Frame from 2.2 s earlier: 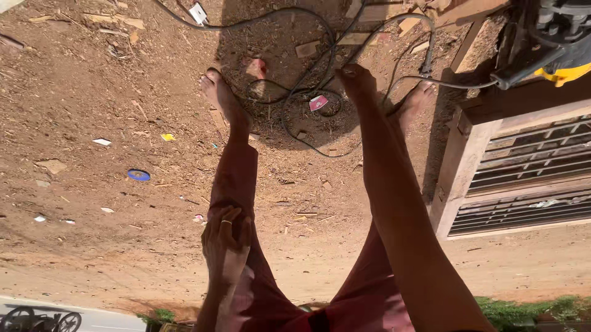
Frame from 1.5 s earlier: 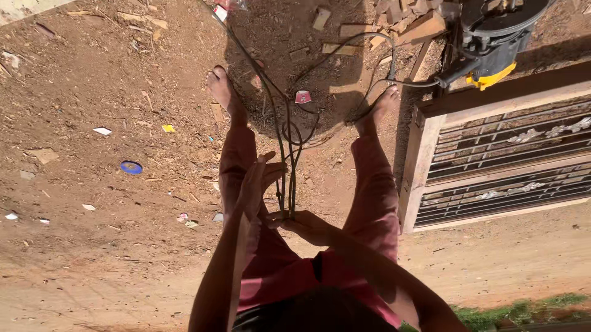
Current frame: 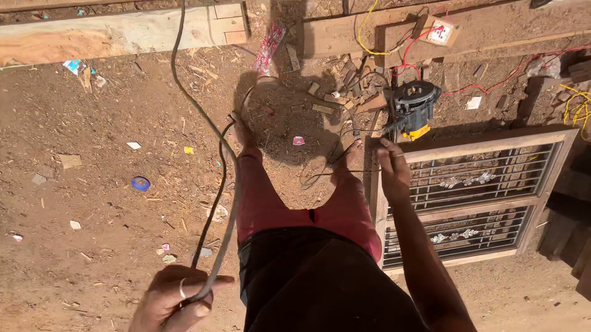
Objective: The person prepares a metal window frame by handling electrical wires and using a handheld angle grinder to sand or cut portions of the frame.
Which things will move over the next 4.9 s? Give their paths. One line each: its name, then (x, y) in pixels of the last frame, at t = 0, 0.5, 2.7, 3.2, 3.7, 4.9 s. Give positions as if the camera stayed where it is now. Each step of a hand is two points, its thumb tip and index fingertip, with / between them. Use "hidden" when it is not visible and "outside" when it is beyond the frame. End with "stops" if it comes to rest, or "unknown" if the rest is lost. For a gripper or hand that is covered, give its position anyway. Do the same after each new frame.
yellow angle grinder: hidden outside outside outside (343, 322) outside
black grinder power cord: (231, 166) (119, 236) (301, 177) (301, 186) (267, 263) (558, 300)
left hand: (202, 304)/(219, 279) (88, 254)/(102, 245) outside outside (273, 260)/(292, 233) outside
right hand: (381, 154)/(383, 153) (143, 237)/(149, 245) (286, 221)/(274, 210) (283, 220)/(293, 214) (319, 286)/(337, 241) outside

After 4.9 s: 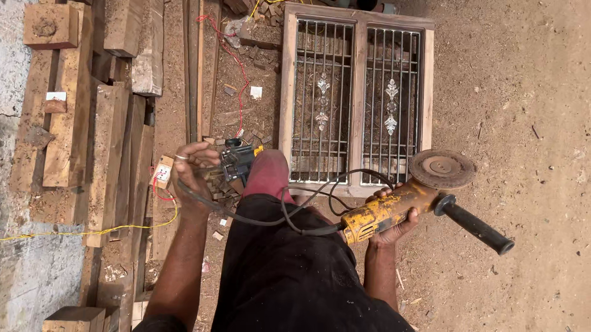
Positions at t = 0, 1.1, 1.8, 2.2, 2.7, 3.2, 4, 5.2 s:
yellow angle grinder: (399, 203) outside outside outside outside outside outside outside
black grinder power cord: (295, 210) outside outside outside outside outside outside outside
left hand: (177, 166)/(206, 148) outside outside outside outside outside outside outside
right hand: (415, 214)/(398, 188) outside outside outside outside outside outside outside

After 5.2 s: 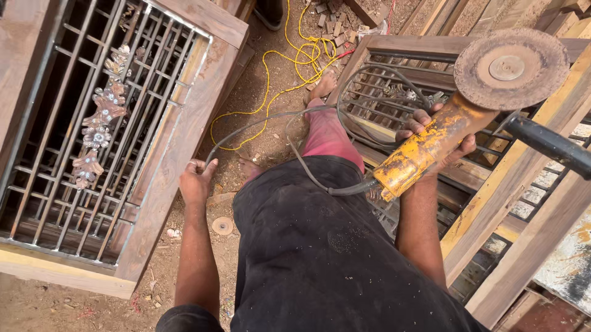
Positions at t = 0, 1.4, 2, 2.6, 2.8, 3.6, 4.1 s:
yellow angle grinder: (448, 129) (288, 166) (91, 271) outside outside outside (78, 227)
black grinder power cord: (295, 113) (247, 195) (193, 232) (7, 248) (19, 247) outside (217, 197)
left hand: (214, 160)/(204, 169) (305, 198)/(280, 167) (129, 320)/(133, 256) outside outside outside/(19, 319) (111, 236)/(89, 242)
right hand: (475, 139)/(438, 114) (303, 164)/(292, 142) (189, 197)/(189, 182) (58, 292)/(72, 280) (106, 312)/(109, 309) (292, 143)/(285, 124) (465, 232)/(454, 219)

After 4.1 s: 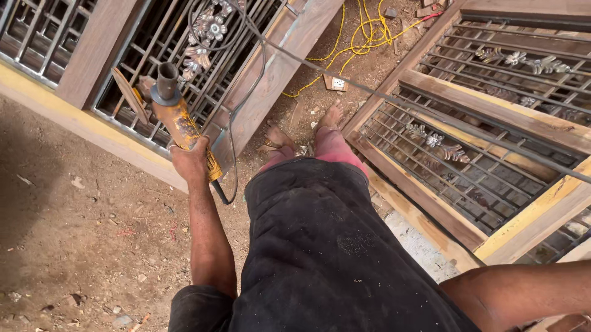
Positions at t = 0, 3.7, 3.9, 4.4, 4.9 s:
yellow angle grinder: (177, 122) (163, 142) (176, 124) (187, 102) (222, 117)
black grinder power cord: (360, 88) (268, 132) (268, 132) (264, 15) (315, 58)
left hand: (205, 137)/(182, 140) (185, 133)/(146, 138) (204, 133)/(167, 140) (215, 119)/(194, 131) (241, 131)/(228, 135)
right hand: outside/(580, 169) (364, 88)/(368, 92) (351, 64)/(351, 60) (275, 23)/(275, 3) (372, 93)/(370, 79)

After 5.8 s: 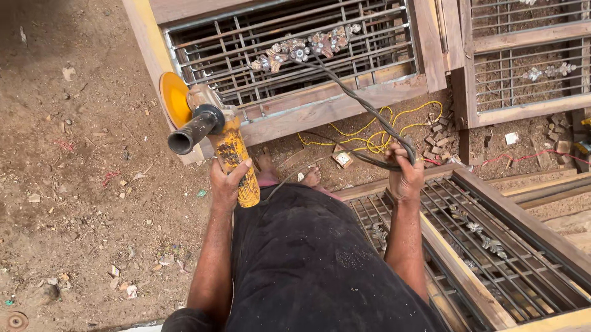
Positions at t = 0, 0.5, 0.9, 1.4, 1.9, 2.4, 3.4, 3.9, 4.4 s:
yellow angle grinder: (224, 140) (233, 131) (219, 134) (231, 109) (292, 124) (293, 101) (232, 80) (103, 83) (131, 80)
black grinder power cord: (383, 124) (335, 48) (433, 93) (441, 159) (348, 114) (333, 107) (451, 151) hidden hidden
left hand: (248, 162)/(238, 156) (253, 155)/(244, 147) (240, 157)/(232, 145) (246, 141)/(243, 122) (287, 172)/(312, 121) (289, 150)/(312, 117) (231, 119)/(256, 97) (108, 104)/(134, 88) (148, 107)/(162, 88)
right hand: (399, 154)/(399, 148) (341, 23)/outside (468, 69)/(477, 51) (537, 153)/(521, 174) (377, 135)/(356, 139) (362, 128)/(335, 129) outside unknown

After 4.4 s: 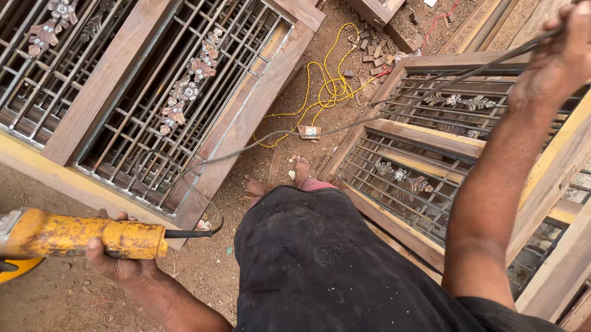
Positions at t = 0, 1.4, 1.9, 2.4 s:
yellow angle grinder: (65, 236) (120, 197) (133, 184) (191, 147)
black grinder power cord: hidden (335, 133) (354, 160) (372, 187)
left hand: (93, 245)/(99, 218) (136, 210)/(150, 189) (162, 185)/(149, 184) (213, 161)/(181, 162)

